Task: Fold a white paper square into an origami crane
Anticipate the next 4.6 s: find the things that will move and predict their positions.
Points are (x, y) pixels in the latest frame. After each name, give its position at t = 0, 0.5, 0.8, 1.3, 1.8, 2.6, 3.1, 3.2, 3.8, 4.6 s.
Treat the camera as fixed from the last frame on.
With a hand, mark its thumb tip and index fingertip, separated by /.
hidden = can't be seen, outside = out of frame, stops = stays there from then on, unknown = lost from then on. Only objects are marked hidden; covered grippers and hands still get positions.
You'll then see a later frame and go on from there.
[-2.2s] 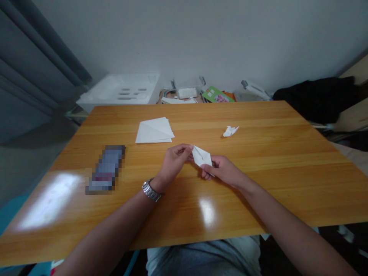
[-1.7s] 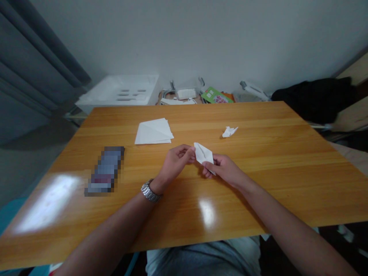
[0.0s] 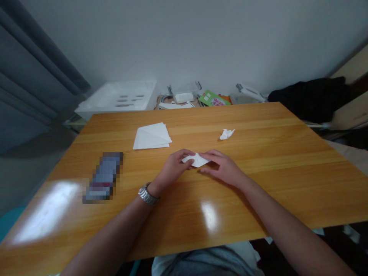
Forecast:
left hand: (195, 160)/(195, 156) (192, 162)/(194, 158) (195, 167)/(197, 164) (192, 168)/(196, 158) (196, 165)/(196, 156) (199, 165)/(194, 155) (197, 167)/(196, 156) (198, 167)/(195, 158) (193, 165)/(195, 158) (193, 165)/(195, 154)
right hand: (202, 169)/(198, 155) (202, 165)/(197, 158) (200, 165)/(198, 160) (201, 163)/(198, 162) (200, 163)/(196, 155) (200, 163)/(197, 155) (203, 157)/(204, 158) (204, 158)/(204, 158) (204, 161)/(200, 162) (204, 167)/(202, 169)

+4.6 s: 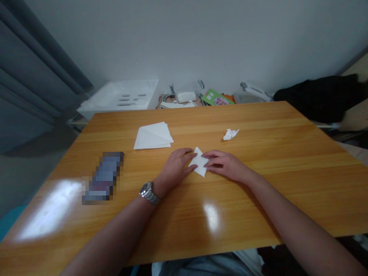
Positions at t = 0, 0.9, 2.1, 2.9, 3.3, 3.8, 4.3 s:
left hand: (195, 166)/(197, 155) (195, 166)/(197, 156) (197, 166)/(199, 161) (196, 167)/(200, 159) (197, 167)/(198, 163) (197, 159)/(196, 160) (194, 156)/(193, 156)
right hand: (207, 169)/(204, 170) (208, 168)/(204, 170) (206, 163)/(204, 166) (205, 165)/(203, 163) (205, 163)/(200, 163) (203, 160)/(204, 161) (203, 157)/(205, 159)

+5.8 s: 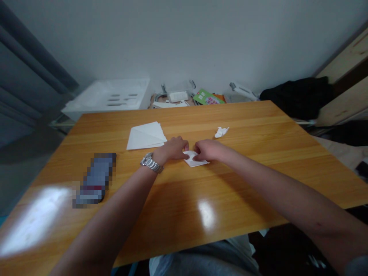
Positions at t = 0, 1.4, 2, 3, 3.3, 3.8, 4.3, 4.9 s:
left hand: (186, 156)/(186, 152) (187, 157)/(188, 152) (183, 160)/(190, 154) (187, 159)/(190, 155) (190, 161)/(192, 154) (190, 160)/(190, 154) (194, 165)/(191, 155) (191, 158)/(188, 158)
right hand: (196, 159)/(198, 155) (196, 159)/(192, 154) (198, 157)/(193, 154) (196, 160)/(190, 157) (199, 158)/(193, 156) (194, 158)/(192, 157) (196, 157)/(193, 158) (198, 155)/(198, 155)

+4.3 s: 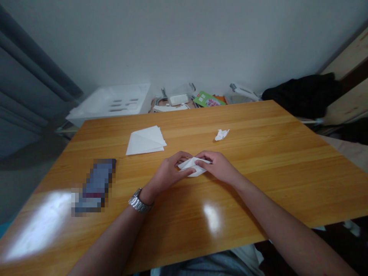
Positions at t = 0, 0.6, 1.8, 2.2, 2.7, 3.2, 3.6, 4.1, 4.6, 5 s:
partly folded white origami paper: (194, 166) (193, 168) (192, 168) (193, 171) (194, 167) (196, 171) (194, 173) stops
left hand: (194, 170)/(191, 159) (191, 162)/(188, 162) (189, 161)/(190, 162) (192, 162)/(193, 163) (187, 160)/(190, 159) (188, 159)/(189, 158) (188, 158)/(189, 155) (189, 158)/(191, 155) (195, 164)/(194, 162) (192, 161)/(191, 164)
right hand: (196, 161)/(194, 162) (198, 159)/(198, 158) (202, 157)/(202, 164) (198, 163)/(199, 167) (197, 163)/(199, 167) (196, 165)/(197, 171) (193, 173)/(199, 178) (193, 170)/(199, 177) stops

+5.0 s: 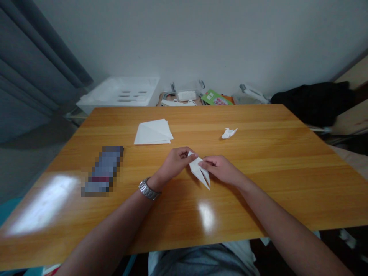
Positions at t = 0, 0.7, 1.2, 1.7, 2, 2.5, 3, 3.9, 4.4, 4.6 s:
partly folded white origami paper: (198, 169) (198, 168) (195, 165) (192, 158) (192, 157) (194, 166) (197, 167) (200, 156) (199, 156) (199, 159)
left hand: (198, 155)/(196, 159) (195, 151)/(193, 161) (197, 155)/(194, 156) (192, 149)/(190, 151) (191, 149)/(190, 150) (196, 157)/(194, 159) (196, 152)/(194, 163) (199, 158)/(195, 152) (196, 158)/(195, 151) (195, 159)/(196, 153)
right hand: (198, 163)/(201, 172) (198, 160)/(199, 169) (199, 162)/(201, 170) (199, 162)/(201, 170) (201, 161)/(201, 169) (199, 163)/(199, 165) (199, 162)/(201, 166) (203, 153)/(207, 156) (201, 155)/(204, 153) (202, 155)/(203, 147)

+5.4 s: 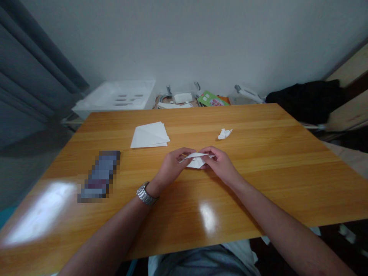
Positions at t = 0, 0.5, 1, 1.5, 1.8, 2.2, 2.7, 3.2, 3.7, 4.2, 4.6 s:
partly folded white origami paper: (196, 160) (196, 161) (195, 161) (196, 162) (195, 162) (195, 165) (192, 164) (193, 165) (192, 169) (193, 161) (195, 166)
left hand: (194, 158)/(195, 153) (195, 161)/(196, 153) (195, 156)/(194, 157) (195, 157)/(193, 159) (194, 156)/(192, 159) (196, 158)/(194, 160) (195, 157)/(192, 159) (194, 159)/(192, 161) (195, 161)/(193, 162) (191, 156)/(190, 157) (194, 160)/(193, 161)
right hand: (201, 156)/(200, 154) (199, 156)/(200, 154) (198, 158)/(198, 155) (200, 157)/(200, 155) (199, 157)/(199, 155) (199, 158)/(198, 158) (202, 154)/(196, 155) (201, 157)/(197, 161) (198, 161)/(197, 166) (203, 154)/(202, 159) (199, 161)/(198, 165)

